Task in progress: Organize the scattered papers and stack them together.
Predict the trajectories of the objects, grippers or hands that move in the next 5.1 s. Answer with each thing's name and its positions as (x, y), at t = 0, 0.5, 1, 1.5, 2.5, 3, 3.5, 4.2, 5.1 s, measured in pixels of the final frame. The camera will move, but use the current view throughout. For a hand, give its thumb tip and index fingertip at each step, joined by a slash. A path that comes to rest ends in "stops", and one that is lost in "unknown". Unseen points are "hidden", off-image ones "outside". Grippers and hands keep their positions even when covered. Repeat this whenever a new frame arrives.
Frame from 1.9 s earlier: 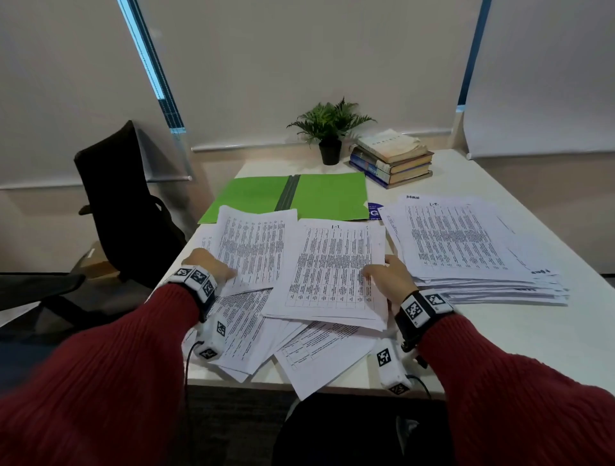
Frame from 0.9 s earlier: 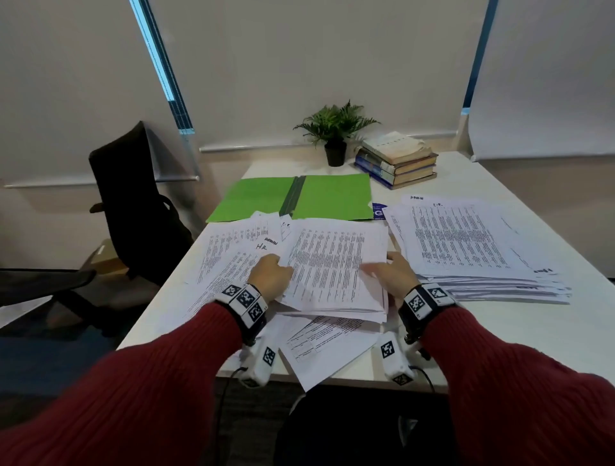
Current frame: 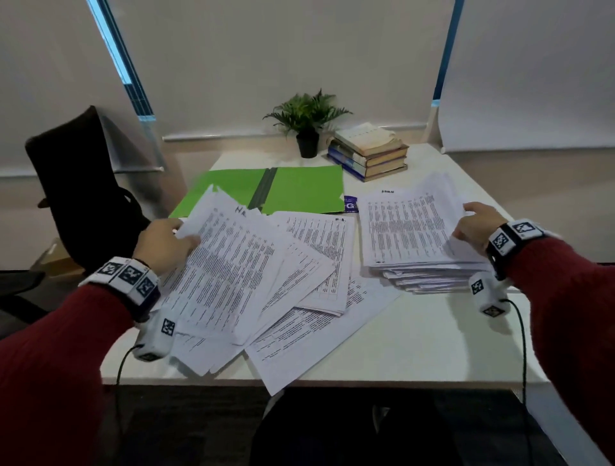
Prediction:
printed sheets marked HR: (225, 267) (311, 239) (315, 272) (314, 273) (306, 275) (305, 277) (336, 280) (311, 276) (307, 273)
printed sheet marked Admin: hidden hidden (222, 297) (223, 262) (309, 272) (309, 274) hidden hidden hidden
printed sheet marked Admin: hidden hidden (195, 234) (197, 244) (201, 260) (198, 233) (280, 233) (311, 275) hidden
left hand: (199, 239)/(190, 239) (272, 223)/(270, 227) (240, 274)/(192, 268) (201, 229)/(194, 230) (206, 264)/(156, 272) (159, 223)/(163, 227) (240, 208)/(243, 213) (237, 286)/(217, 281) (276, 249)/(269, 239)
right hand: (462, 232)/(463, 211) (378, 206)/(384, 217) (344, 269)/(345, 265) (343, 271)/(348, 267) (334, 258)/(339, 251) (331, 268)/(340, 253) (345, 240)/(349, 241) (342, 269)/(344, 254) (332, 264)/(344, 244)

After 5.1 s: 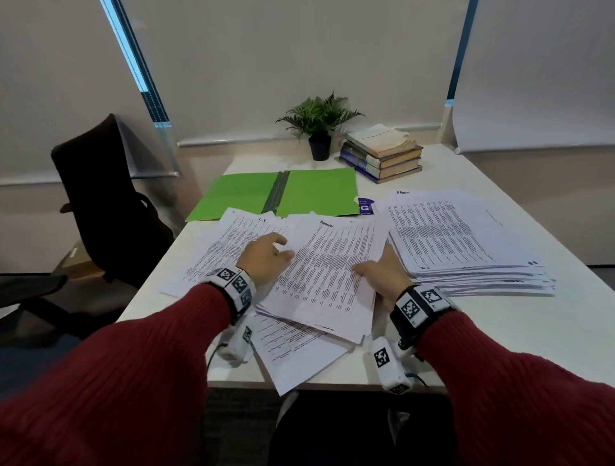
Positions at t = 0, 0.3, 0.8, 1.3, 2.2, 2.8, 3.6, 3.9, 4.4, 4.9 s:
printed sheets marked HR: (325, 276) (373, 228) (433, 228) (434, 230) hidden hidden hidden hidden hidden hidden
thin bundle of printed sheets: (226, 248) (239, 256) (242, 252) (259, 198) (359, 270) (359, 273) (357, 265) (355, 271) (338, 267) (378, 238)
printed sheets: hidden (313, 267) (313, 267) (313, 267) (302, 251) (299, 190) (356, 259) hidden hidden hidden
printed sheet: (296, 348) (296, 348) (296, 348) (296, 348) (296, 348) (296, 348) (310, 350) (249, 210) (335, 268) hidden
left hand: (293, 252)/(286, 242) (238, 261)/(190, 263) (228, 266)/(187, 262) (213, 204)/(210, 212) (294, 274)/(273, 273) (257, 200)/(250, 202) (288, 305)/(270, 299) (216, 221)/(214, 228) (295, 265)/(289, 277) (281, 281)/(232, 273)
right hand: (349, 267)/(361, 247) (408, 227)/(423, 200) (474, 222)/(470, 203) (419, 215)/(438, 198) (382, 274)/(381, 266) (396, 245)/(394, 261) (379, 265)/(383, 255) (380, 271)/(379, 259) (388, 230)/(390, 251) (409, 247)/(409, 230)

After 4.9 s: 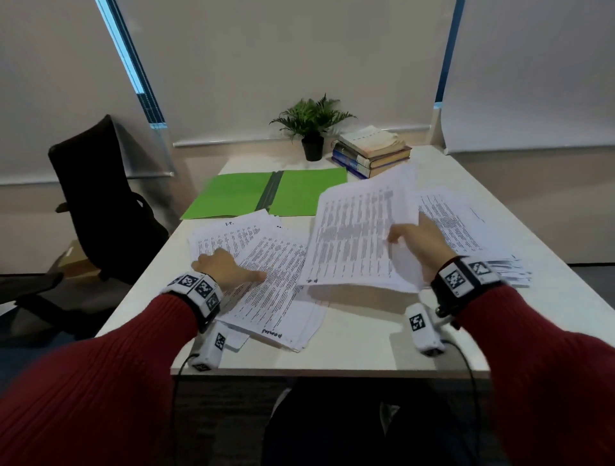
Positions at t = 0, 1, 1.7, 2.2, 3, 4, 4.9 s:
thin bundle of printed sheets: (363, 233) (416, 224) hidden hidden hidden hidden hidden
bundle of printed sheets marked Admin: (274, 285) (285, 275) (315, 267) (317, 269) (310, 268) (310, 275) (356, 231)
printed sheets: hidden hidden (238, 266) (238, 245) (311, 262) hidden hidden
printed sheet marked Admin: hidden hidden (241, 328) (241, 328) (241, 328) (279, 207) (356, 226)
left hand: (271, 275)/(224, 268) (259, 275)/(243, 270) (233, 256)/(199, 267) (213, 246)/(206, 246) (280, 252)/(264, 240) (248, 215)/(247, 212) (325, 238)/(318, 242)
right hand: (392, 242)/(393, 226) (399, 233)/(403, 216) (329, 266)/(342, 252) (333, 270)/(339, 259) (331, 266)/(344, 254) (353, 234)/(363, 248) (379, 231)/(389, 212)

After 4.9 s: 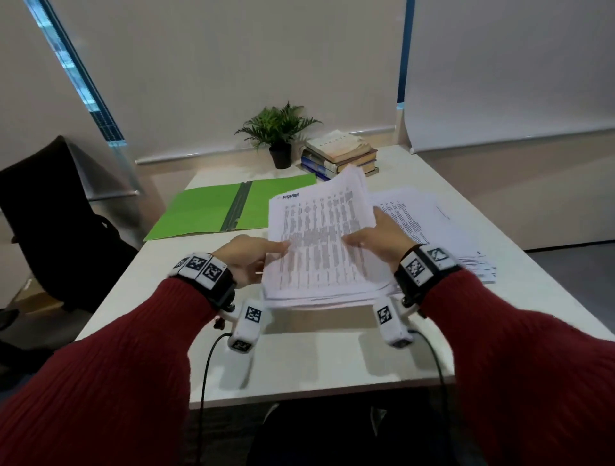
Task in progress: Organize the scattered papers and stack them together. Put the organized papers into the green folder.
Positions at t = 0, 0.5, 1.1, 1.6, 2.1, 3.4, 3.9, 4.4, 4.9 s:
thick stack of printed papers: (428, 231) (394, 241) (384, 251) (323, 264) (255, 181) (259, 180) (247, 198) (265, 223) (270, 218)
bundle of printed sheets marked Admin: (322, 240) (390, 234) hidden hidden hidden hidden hidden hidden hidden
left hand: (289, 251)/(283, 255) (365, 242)/(347, 248) (365, 255)/(340, 262) (298, 277)/(302, 257) (249, 204)/(237, 186) (229, 200)/(222, 184) (213, 189)/(207, 184) (233, 221)/(227, 213) (226, 219)/(224, 214)
right hand: (343, 240)/(353, 218) (419, 227)/(437, 209) (407, 242)/(423, 244) (347, 256)/(348, 233) (289, 191)/(306, 170) (308, 208)/(318, 187) (298, 198)/(304, 187) (306, 224)/(315, 211) (319, 234)/(331, 216)

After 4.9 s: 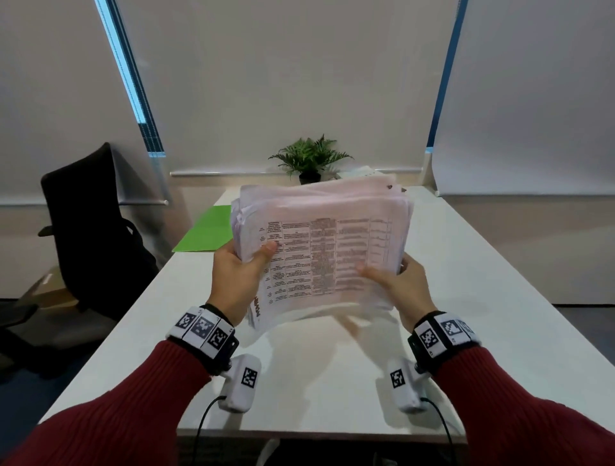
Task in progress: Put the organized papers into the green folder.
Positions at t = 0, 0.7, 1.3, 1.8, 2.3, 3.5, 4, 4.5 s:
thick stack of printed papers: (323, 250) (329, 237) (311, 251) (315, 251) (319, 205) (317, 266) (317, 196) (370, 202)
left hand: (272, 244)/(270, 239) (272, 244)/(273, 221) (285, 248)/(278, 234) (284, 244)/(280, 234) (281, 233)/(277, 213) (280, 270)/(275, 258) (276, 220)/(272, 211) (303, 215)/(309, 224)
right hand: (359, 269)/(371, 252) (356, 247)/(357, 226) (331, 250)/(342, 236) (329, 267)/(339, 251) (350, 247)/(357, 226) (342, 282)/(352, 265) (363, 240)/(373, 235) (367, 228)/(390, 210)

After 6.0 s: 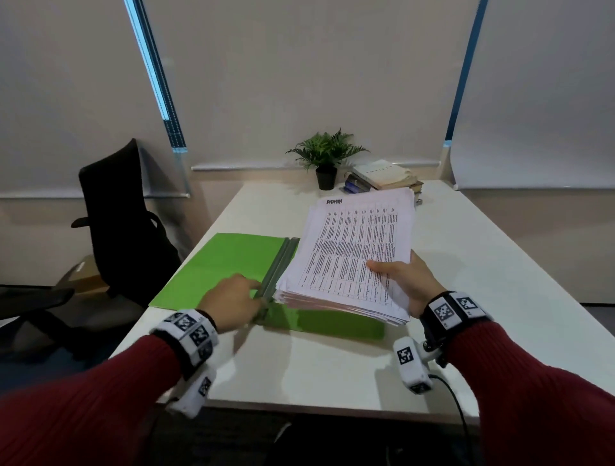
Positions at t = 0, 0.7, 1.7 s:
green folder: (272, 281) (267, 278) (337, 256)
thick stack of printed papers: (352, 254) (321, 277) (334, 286)
left hand: (264, 299)/(263, 300) (193, 262)/(167, 272) (328, 240)/(326, 245)
right hand: (369, 270)/(372, 248) (336, 281)/(343, 276) (349, 286)/(346, 276)

